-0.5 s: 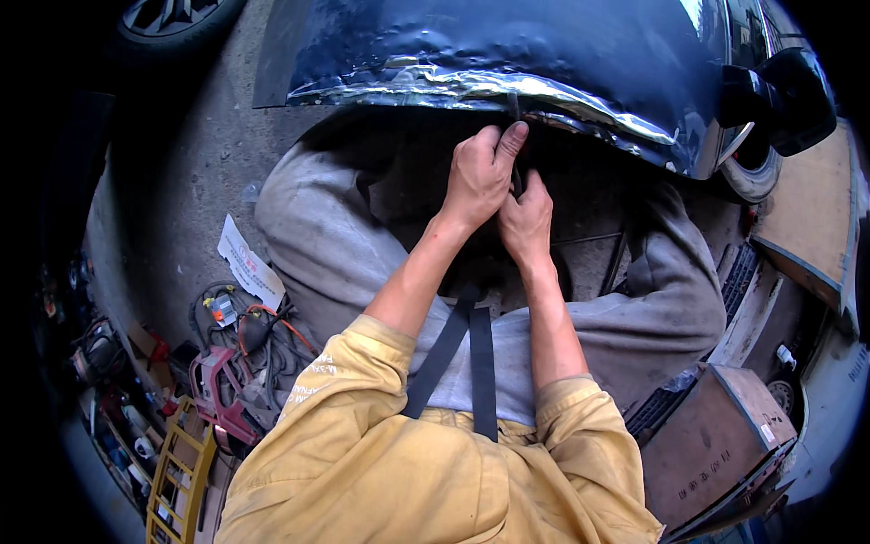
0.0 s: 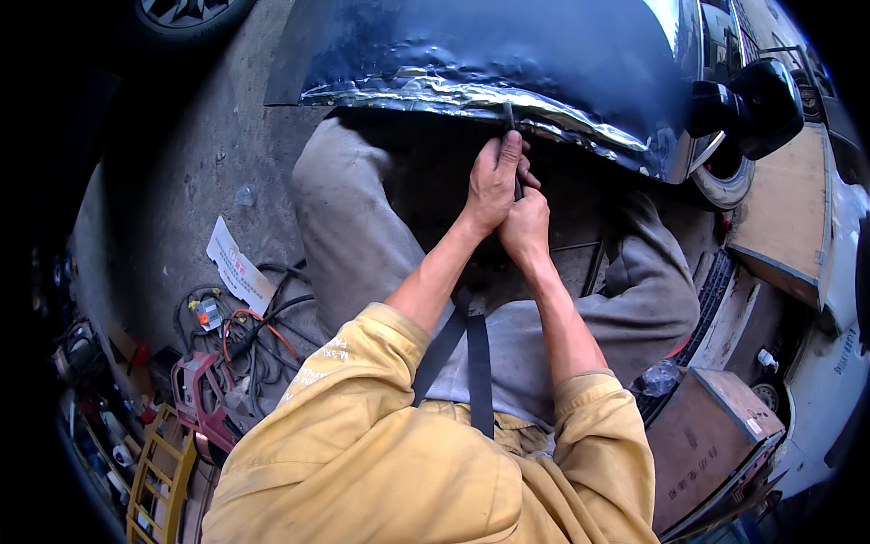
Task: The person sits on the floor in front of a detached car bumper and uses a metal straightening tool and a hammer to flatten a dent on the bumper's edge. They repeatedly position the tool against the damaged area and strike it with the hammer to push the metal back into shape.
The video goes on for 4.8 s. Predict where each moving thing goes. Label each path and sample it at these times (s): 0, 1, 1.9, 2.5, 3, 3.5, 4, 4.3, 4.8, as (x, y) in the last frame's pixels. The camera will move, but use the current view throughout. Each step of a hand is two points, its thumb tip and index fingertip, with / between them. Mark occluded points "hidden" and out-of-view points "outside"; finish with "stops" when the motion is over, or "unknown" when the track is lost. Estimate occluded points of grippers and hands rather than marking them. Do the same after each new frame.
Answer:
dark metal pliers: (514, 152) (514, 154) (503, 145) (499, 143) (496, 142) (502, 156) (499, 142) (494, 142) (491, 142)
body hammer with dark grip: (571, 246) (571, 246) (571, 246) (571, 246) (571, 246) (571, 246) (571, 246) (571, 246) (551, 248)
left hand: (511, 133)/(526, 151) (518, 136)/(522, 160) (510, 131)/(521, 164) (500, 127)/(526, 156) (504, 127)/(518, 157) (523, 149)/(521, 167) (520, 138)/(511, 165) (512, 144)/(504, 170) (515, 144)/(494, 170)
right hand: (498, 188)/(500, 186) (511, 193)/(527, 194) (499, 198)/(508, 190) (508, 188)/(520, 184) (500, 191)/(506, 189) (496, 202)/(502, 200) (485, 192)/(485, 189) (475, 193)/(480, 190) (468, 197)/(480, 191)

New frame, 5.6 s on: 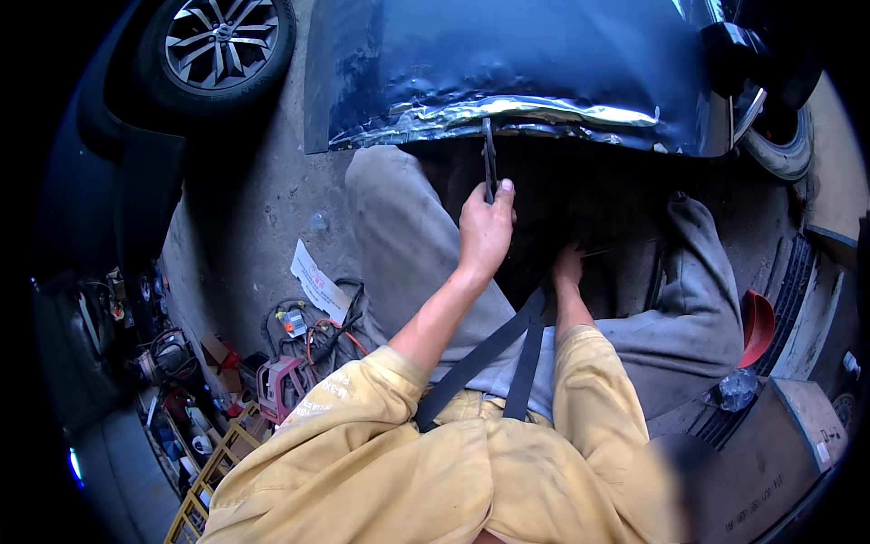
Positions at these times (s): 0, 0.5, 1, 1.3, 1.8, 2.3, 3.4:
body hammer with dark grip: (593, 253) (596, 234) (551, 164) (558, 204) (551, 199) (554, 163) (558, 231)
right hand: (561, 252)/(571, 244) (578, 270)/(583, 277) (559, 192)/(571, 197) (560, 201)/(572, 205) (553, 212)/(568, 220) (569, 203)/(581, 210) (554, 217)/(566, 223)

